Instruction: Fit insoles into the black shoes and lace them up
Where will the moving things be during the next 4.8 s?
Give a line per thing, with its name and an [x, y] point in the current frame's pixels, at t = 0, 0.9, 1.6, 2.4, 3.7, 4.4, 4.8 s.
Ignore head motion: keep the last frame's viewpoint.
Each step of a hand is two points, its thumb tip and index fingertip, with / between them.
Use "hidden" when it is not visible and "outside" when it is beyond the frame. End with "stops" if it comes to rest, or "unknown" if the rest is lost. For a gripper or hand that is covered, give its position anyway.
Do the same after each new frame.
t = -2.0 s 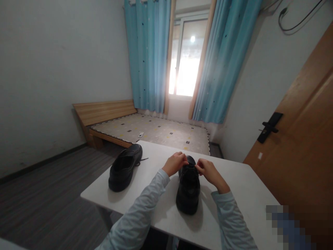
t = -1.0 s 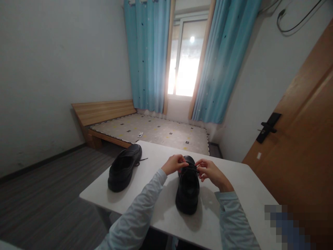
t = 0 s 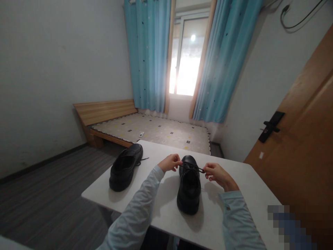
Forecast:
left hand: [185, 163]/[180, 163] [188, 163]/[185, 164] [182, 165]/[179, 166] [182, 164]/[186, 165] [187, 171]/[187, 171] [183, 169]/[182, 170] [179, 172]/[178, 174]
right hand: [203, 171]/[205, 171] [195, 165]/[199, 170] [200, 171]/[203, 173] [200, 169]/[196, 168] [194, 168]/[191, 169] [201, 173]/[199, 173] [203, 178]/[205, 182]

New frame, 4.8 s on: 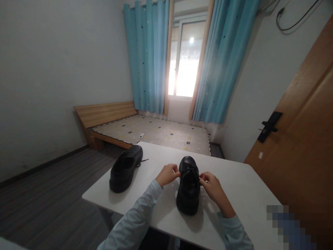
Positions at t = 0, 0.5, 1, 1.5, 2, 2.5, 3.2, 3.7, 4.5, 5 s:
black shoelace: [189, 172] [192, 170] [191, 170] [189, 170] [190, 174] [189, 174] [195, 172] [197, 175] stops
left hand: [178, 173]/[178, 175] [189, 164]/[187, 162] [191, 171]/[187, 169] [181, 166]/[181, 167] [175, 168]/[175, 169] [174, 169]/[173, 169] [191, 177]/[190, 176] [195, 179]/[191, 180] [195, 180]/[192, 179] [195, 179]/[192, 177]
right hand: [201, 180]/[203, 183] [199, 167]/[198, 166] [191, 167]/[195, 172] [197, 169]/[200, 174] [202, 174]/[205, 179] [202, 176]/[205, 182] [198, 175]/[198, 171] [197, 184]/[195, 170] [196, 185]/[195, 172] [195, 182]/[196, 172]

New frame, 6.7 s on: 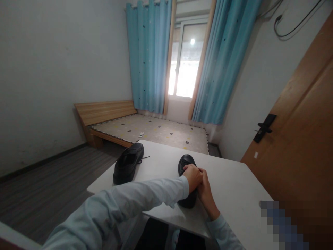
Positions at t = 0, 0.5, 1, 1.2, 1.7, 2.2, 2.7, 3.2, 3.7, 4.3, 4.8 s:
black shoelace: [187, 163] [191, 168] [188, 169] [189, 168] [188, 169] [188, 171] [186, 160] [187, 163] [184, 160] [188, 159] [190, 158]
left hand: [197, 174]/[194, 174] [187, 164]/[190, 165] [190, 165]/[193, 168] [192, 172]/[194, 176] [193, 182]/[199, 189] [191, 188]/[198, 195] [182, 148]/[185, 148] [184, 151]/[181, 146] [177, 142]/[174, 142] [189, 156]/[189, 152] [190, 164]/[189, 163]
right hand: [197, 176]/[197, 170] [193, 175]/[195, 161] [184, 169]/[183, 160] [186, 171]/[184, 160] [183, 168]/[185, 159] [184, 169]/[186, 159] [186, 170]/[187, 161] [191, 160]/[191, 164] [186, 162]/[184, 166] [190, 159]/[190, 164] [191, 157]/[189, 158]

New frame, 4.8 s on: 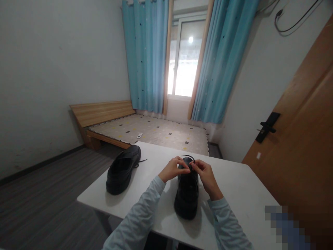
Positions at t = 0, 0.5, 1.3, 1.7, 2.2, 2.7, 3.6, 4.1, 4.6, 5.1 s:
black shoelace: [190, 164] [190, 164] [192, 166] [192, 165] [190, 170] [190, 171] [191, 173] [191, 173] [191, 171] [191, 170]
left hand: [190, 171]/[189, 170] [192, 171]/[192, 171] [191, 169]/[184, 175] [182, 155]/[183, 164] [177, 151]/[176, 159] [182, 156]/[178, 163] [187, 174]/[186, 172] [187, 173]/[186, 172] [184, 174]/[186, 172] [184, 170]/[185, 174]
right hand: [191, 163]/[189, 165] [192, 164]/[190, 164] [197, 163]/[195, 166] [202, 163]/[199, 167] [203, 166]/[205, 171] [203, 167]/[203, 172] [194, 180]/[199, 180] [194, 179]/[193, 184] [194, 174]/[190, 172] [197, 169]/[191, 171]

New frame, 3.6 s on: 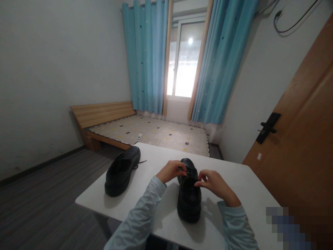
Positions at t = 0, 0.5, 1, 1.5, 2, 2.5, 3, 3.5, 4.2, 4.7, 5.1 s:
left hand: [187, 175]/[186, 174] [187, 175]/[185, 174] [183, 175]/[186, 173] [183, 171]/[185, 176] [186, 170]/[189, 171] [189, 169]/[191, 169] [192, 172]/[192, 170] [190, 174]/[190, 171] [189, 175]/[189, 174] [185, 173]/[186, 174] [182, 174]/[182, 176]
right hand: [194, 182]/[199, 182] [194, 180]/[192, 186] [194, 176]/[189, 174] [197, 170]/[191, 173] [194, 173]/[189, 171] [195, 172]/[192, 169] [193, 173]/[192, 169] [192, 174]/[189, 171] [191, 174]/[191, 175] [193, 174]/[195, 178] [195, 176]/[199, 181]

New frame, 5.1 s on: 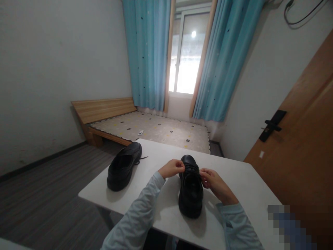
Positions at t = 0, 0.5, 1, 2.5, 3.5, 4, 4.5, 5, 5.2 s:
black leather shoe: [190, 188] [190, 188] [190, 188] [190, 188] [229, 175] [244, 178] [248, 179] [251, 182] [251, 182]
black shoelace: [191, 170] [189, 170] [192, 171] [249, 182] stops
left hand: [184, 170]/[184, 172] [182, 171]/[181, 173] [184, 171]/[183, 172] [185, 165]/[181, 170] [185, 167]/[181, 172] [184, 169]/[181, 173] [184, 172]/[181, 173] [140, 169]/[138, 163] [127, 173]/[122, 164]
right hand: [198, 172]/[201, 177] [199, 176]/[201, 181] [199, 175]/[201, 178] [190, 206]/[185, 188] [232, 183]/[232, 177] [246, 184]/[246, 178] [232, 175]/[233, 168] [198, 181]/[196, 178] [199, 181]/[196, 179]

